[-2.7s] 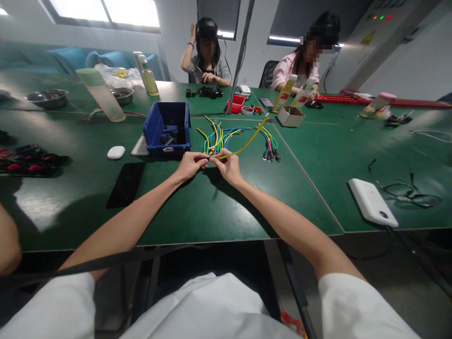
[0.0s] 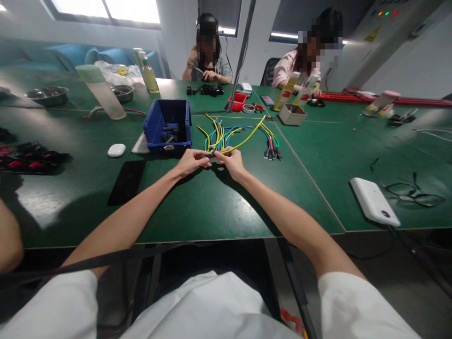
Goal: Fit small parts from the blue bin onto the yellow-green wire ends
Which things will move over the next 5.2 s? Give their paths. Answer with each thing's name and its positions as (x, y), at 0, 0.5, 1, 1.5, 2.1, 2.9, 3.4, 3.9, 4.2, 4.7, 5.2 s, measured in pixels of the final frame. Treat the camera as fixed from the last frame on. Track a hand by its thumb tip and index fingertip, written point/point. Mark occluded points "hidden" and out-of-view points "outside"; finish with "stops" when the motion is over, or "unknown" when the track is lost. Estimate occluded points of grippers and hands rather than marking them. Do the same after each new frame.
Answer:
yellow-green wire: (245, 140) (246, 141) (244, 141) (243, 142) (247, 139) (239, 133) (232, 134) (225, 135) (223, 130) (221, 132) (222, 134)
left hand: (212, 161)/(214, 156) (213, 161)/(213, 156) (212, 160)/(213, 156) (213, 162)/(213, 156) (216, 161)/(216, 165) (216, 163)/(216, 167) (216, 165)/(215, 169) (217, 165)/(215, 168) (216, 164)/(213, 169) (217, 167)/(214, 171) (219, 170)/(215, 173)
right hand: (215, 152)/(219, 154) (214, 154)/(219, 155) (215, 151)/(219, 154) (215, 151)/(219, 153) (217, 148)/(220, 152) (215, 150)/(217, 152) (215, 151)/(216, 153) (216, 151)/(215, 154) (216, 153)/(216, 146) (219, 153)/(221, 142) (221, 156)/(222, 147)

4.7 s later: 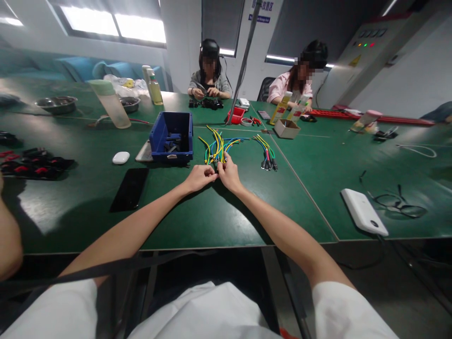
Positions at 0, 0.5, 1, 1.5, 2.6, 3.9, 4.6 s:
yellow-green wire: (222, 144) (221, 145) (227, 146) (245, 135) (270, 146) (275, 140) (268, 147)
left hand: (217, 176)/(214, 180) (219, 179)/(215, 181) (213, 172)/(211, 159) (208, 168)/(203, 164) (203, 167)/(200, 168) stops
right hand: (219, 163)/(221, 152) (221, 166)/(222, 158) (228, 164)/(228, 157) (251, 159)/(253, 150) (270, 162)/(276, 161) (274, 158)/(276, 154) (269, 161)/(270, 159)

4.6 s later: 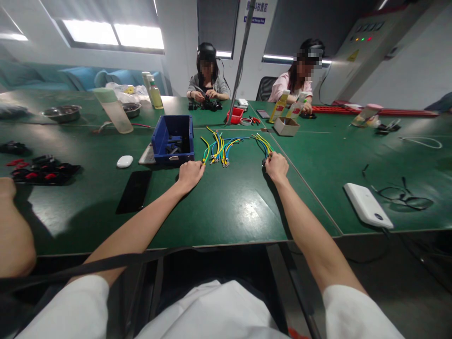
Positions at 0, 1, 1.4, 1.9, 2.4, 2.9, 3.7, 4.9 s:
yellow-green wire: (208, 148) (211, 152) (211, 153) (210, 152) (212, 160) (213, 161) (219, 164) (221, 165)
left hand: (205, 166)/(201, 168) (209, 166)/(207, 164) (210, 163)/(207, 162) (214, 164)/(211, 165) (230, 185)/(224, 184) (230, 190)/(225, 189) (208, 166)/(210, 162) (190, 151)/(185, 155)
right hand: (270, 158)/(270, 156) (266, 155)/(265, 154) (247, 160)/(246, 159) (218, 164)/(218, 161) (217, 163)/(220, 173) (215, 165)/(215, 170) (219, 161)/(219, 167) (219, 161)/(219, 168)

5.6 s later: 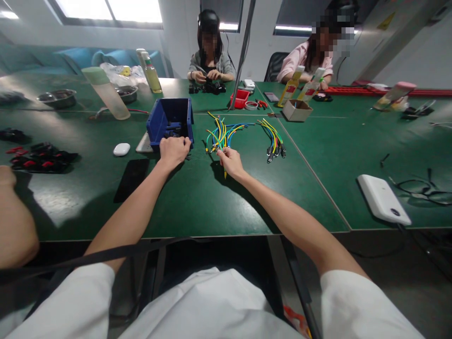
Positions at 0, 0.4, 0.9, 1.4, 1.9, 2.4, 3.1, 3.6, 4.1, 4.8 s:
yellow-green wire: (222, 154) (221, 154) (221, 154) (221, 155) (221, 154) (223, 151) (222, 131) (219, 129) (215, 126) (224, 122)
left hand: (188, 139)/(183, 144) (189, 139)/(182, 146) (189, 139)/(184, 146) (190, 139)/(182, 145) (188, 139)/(184, 141) (182, 132)/(183, 135) (208, 156)/(213, 151) (206, 159)/(213, 158) stops
right hand: (218, 151)/(218, 158) (217, 151)/(218, 158) (217, 151)/(218, 159) (217, 151)/(218, 158) (217, 151)/(219, 160) (222, 147)/(217, 153) (223, 145)/(220, 149) (222, 145)/(218, 143) (215, 152)/(214, 141) (212, 161)/(212, 157)

